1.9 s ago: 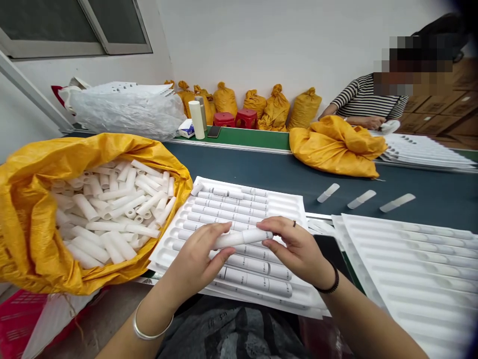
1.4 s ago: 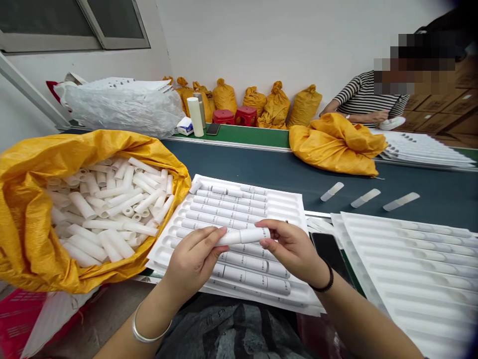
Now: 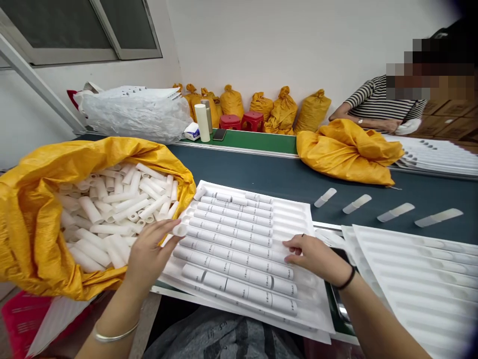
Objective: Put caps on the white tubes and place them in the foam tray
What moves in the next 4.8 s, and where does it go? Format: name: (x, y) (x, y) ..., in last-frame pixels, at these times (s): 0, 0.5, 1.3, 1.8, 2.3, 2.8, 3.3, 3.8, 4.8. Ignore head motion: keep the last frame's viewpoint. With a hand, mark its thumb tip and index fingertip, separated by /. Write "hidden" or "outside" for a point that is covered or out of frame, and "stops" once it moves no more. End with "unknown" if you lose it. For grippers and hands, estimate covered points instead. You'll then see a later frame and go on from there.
white plastic tube: (180, 228) (210, 247) (228, 281) (222, 286) (221, 260) (315, 200) (344, 208) stops
white printed cap: (282, 250) (284, 257) hidden hidden (237, 255) (323, 191) (356, 200) stops
white plastic tube: hidden hidden hidden hidden hidden hidden (222, 233) (225, 240) (246, 260)
white printed cap: hidden hidden hidden hidden hidden hidden (287, 266) (297, 269) hidden
left hand: (178, 235)/(178, 221) (212, 242)/(206, 223) (231, 269)/(237, 249) (232, 271)/(242, 252) (227, 266)/(226, 232) (160, 202)/(155, 198) (215, 237)/(220, 223) (221, 238)/(212, 220) (240, 263)/(239, 247)
right hand: (287, 253)/(285, 250) (289, 261)/(285, 260) (275, 261)/(264, 247) (268, 264)/(261, 249) (257, 246)/(252, 236) (311, 206)/(317, 207) (294, 277)/(284, 269) (290, 259)/(280, 255) (287, 260)/(275, 244)

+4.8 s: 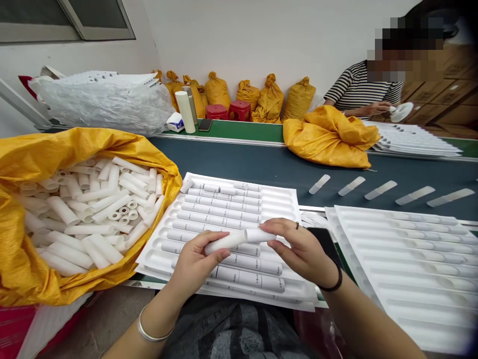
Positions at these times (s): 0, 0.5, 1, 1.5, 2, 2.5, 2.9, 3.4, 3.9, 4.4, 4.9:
white plastic tube: (226, 242) (215, 245) (291, 173) (322, 187) stops
white printed cap: hidden (231, 238) (295, 168) (334, 178) stops
white plastic tube: hidden hidden hidden hidden (210, 226) (211, 230) (212, 232) (213, 236) (209, 236) (204, 240) (296, 182)
white printed cap: hidden hidden hidden hidden (272, 236) (248, 227) (248, 228) (246, 231) (242, 229) (239, 238) (304, 174)
left hand: (229, 249)/(227, 235) (228, 255)/(238, 233) (149, 207)/(151, 197) (134, 199)/(131, 199) (216, 234)/(221, 218) (223, 243)/(223, 215) (217, 244)/(223, 227) (216, 246)/(229, 229) (217, 244)/(223, 229) (225, 251)/(235, 235) (140, 215)/(149, 198)
right hand: (273, 242)/(261, 228) (260, 248)/(248, 234) (287, 177)/(291, 172) (297, 208)/(293, 210) (279, 246)/(274, 236) (260, 235)/(253, 221) (260, 232)/(253, 220) (259, 229)/(252, 228) (256, 239)/(249, 217) (248, 250)/(241, 234) (295, 183)/(298, 182)

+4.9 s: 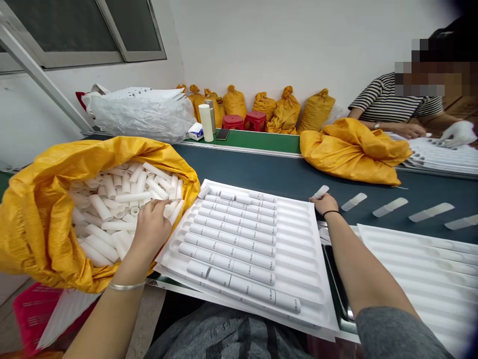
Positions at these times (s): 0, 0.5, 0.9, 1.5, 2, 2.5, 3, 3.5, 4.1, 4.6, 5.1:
white plastic tube: (316, 196) (347, 202) stops
white printed cap: (324, 188) (351, 194) stops
white plastic tube: hidden (191, 206) (234, 227) (240, 255) (242, 255) (310, 191) (323, 197) (343, 207) stops
white printed cap: (288, 302) (286, 297) (290, 265) (271, 252) (263, 249) (318, 191) (331, 194) (355, 199) stops
white plastic tube: hidden hidden hidden hidden hidden hidden hidden (187, 218) (230, 234) (227, 249) (291, 194)
white printed cap: hidden hidden hidden hidden hidden hidden hidden (267, 196) (257, 230) (249, 246) (283, 188)
left hand: (163, 216)/(172, 201) (193, 213)/(191, 202) (222, 224)/(219, 211) (244, 264)/(250, 255) (245, 267)/(252, 245) (192, 219)/(189, 205) (181, 214)/(177, 216) (190, 224)/(189, 213) (227, 244)/(234, 228) (232, 254)/(242, 232) (202, 231)/(202, 212)
right hand: (313, 197)/(317, 196) (290, 292)/(282, 285) (293, 279)/(286, 262) (281, 257)/(269, 240) (271, 255)/(262, 242) (306, 195)/(309, 189) (306, 197)/(306, 201) (276, 198)/(275, 194) (266, 237)/(256, 224) (263, 249)/(256, 235) (289, 195)/(290, 187)

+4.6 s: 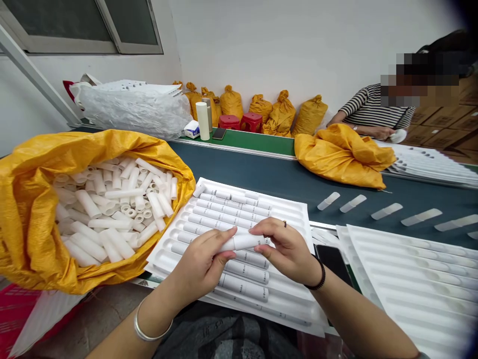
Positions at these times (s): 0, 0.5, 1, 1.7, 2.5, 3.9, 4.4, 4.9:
white plastic tube: (226, 244) (288, 193) (342, 201) stops
white printed cap: (251, 239) (281, 186) (353, 194) stops
white plastic tube: hidden hidden hidden (217, 221) (219, 233) (317, 191) (312, 198) (343, 203)
white printed cap: hidden hidden hidden hidden (246, 229) (325, 188) (321, 189) (336, 189)
left hand: (228, 252)/(239, 230) (197, 229)/(197, 210) (158, 208)/(164, 202) (218, 232)/(223, 216) (219, 239)/(224, 226) (225, 271)/(231, 235) unknown
right hand: (258, 247)/(253, 233) (284, 195)/(285, 188) (306, 202)/(309, 206) (259, 219)/(252, 211) (260, 229)/(255, 218) (303, 198)/(305, 193) (311, 197)/(317, 198) (254, 194)/(251, 193)

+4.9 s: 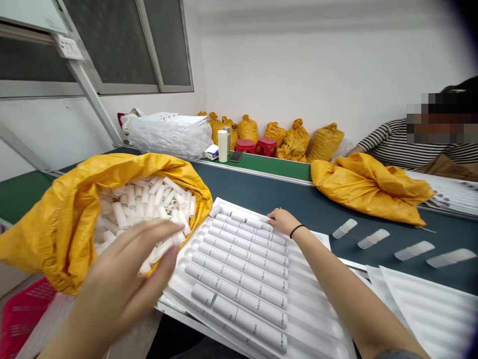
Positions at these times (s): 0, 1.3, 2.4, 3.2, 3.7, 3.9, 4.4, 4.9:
white plastic tube: hidden (248, 260) (329, 230) (374, 245) stops
white printed cap: (267, 219) (272, 259) (338, 223) (388, 238) stops
white plastic tube: hidden hidden hidden (243, 251) (240, 254) (243, 256) (250, 260) (251, 259)
white printed cap: hidden hidden hidden (270, 251) (273, 255) (274, 256) (277, 259) (277, 258)
right hand: (269, 219)/(267, 218) (276, 267)/(271, 252) (329, 237)/(334, 244) (273, 255)/(266, 243) (277, 260)/(271, 244) (277, 260)/(270, 245) (281, 260)/(270, 254) (280, 265)/(269, 253)

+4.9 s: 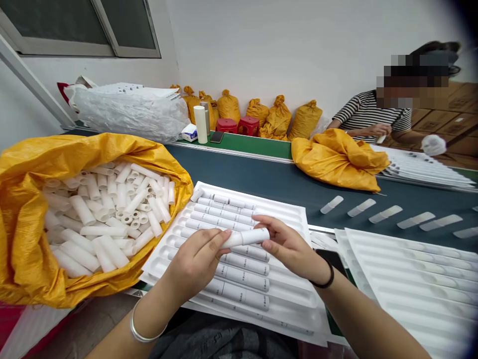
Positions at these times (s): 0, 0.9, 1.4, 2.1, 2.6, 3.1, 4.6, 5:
white plastic tube: (231, 239) (314, 202) (324, 212) stops
white printed cap: (255, 235) (323, 194) (335, 204) stops
white plastic tube: hidden hidden hidden (172, 205) (202, 240) (208, 255) (214, 269) (222, 257)
white printed cap: hidden hidden hidden (261, 223) (264, 221) (252, 252) (249, 264) (247, 249)
left hand: (222, 248)/(236, 233) (190, 248)/(194, 231) (145, 223)/(142, 215) (172, 210)/(171, 200) (200, 245)/(202, 232) (211, 264)/(201, 250) (225, 275)/(223, 268) (216, 272)/(216, 241)
right hand: (261, 241)/(251, 230) (308, 201)/(313, 202) unknown

